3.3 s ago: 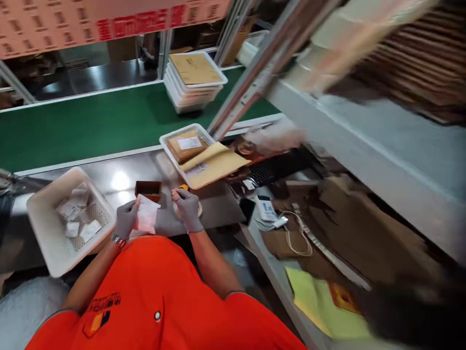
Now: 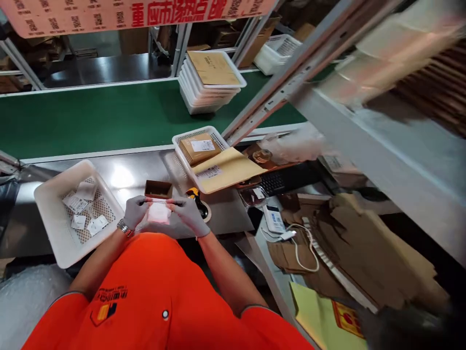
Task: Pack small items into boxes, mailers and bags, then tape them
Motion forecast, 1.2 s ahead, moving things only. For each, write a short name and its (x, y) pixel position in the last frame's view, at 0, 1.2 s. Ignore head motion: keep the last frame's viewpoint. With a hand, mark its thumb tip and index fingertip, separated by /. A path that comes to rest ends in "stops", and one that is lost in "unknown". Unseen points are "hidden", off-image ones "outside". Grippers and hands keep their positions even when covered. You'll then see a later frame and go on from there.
pink and white plastic packet: (159, 212) (155, 194)
left hand: (150, 202)/(151, 201) (94, 190)/(94, 194)
right hand: (165, 202)/(165, 203) (158, 196)/(159, 186)

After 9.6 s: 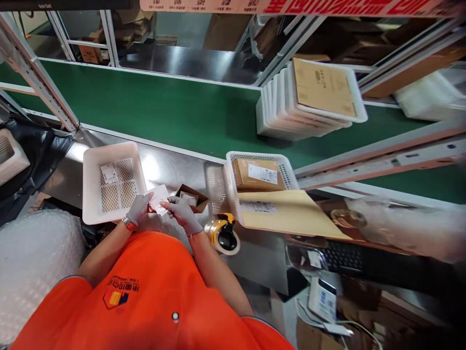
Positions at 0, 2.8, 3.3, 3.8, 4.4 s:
small pink and white plastic packet: (158, 199) (166, 196) (162, 193) (162, 204) (185, 211)
right hand: (159, 202)/(165, 206) (169, 197)/(168, 194) (165, 192)/(165, 189) unknown

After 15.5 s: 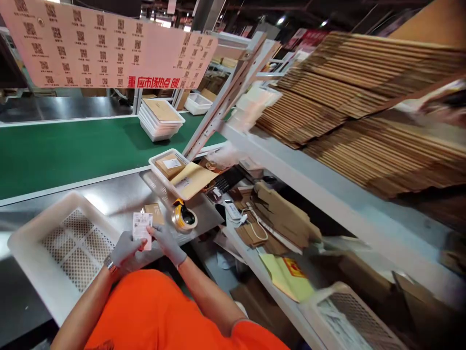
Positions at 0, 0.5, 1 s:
white shipping label: (142, 230) (149, 220) (166, 221)
left hand: (147, 240)/(145, 243) (160, 226)/(155, 231) (180, 228)/(174, 233)
right hand: (145, 227)/(147, 236) (169, 233)/(163, 235) (189, 234)/(183, 238)

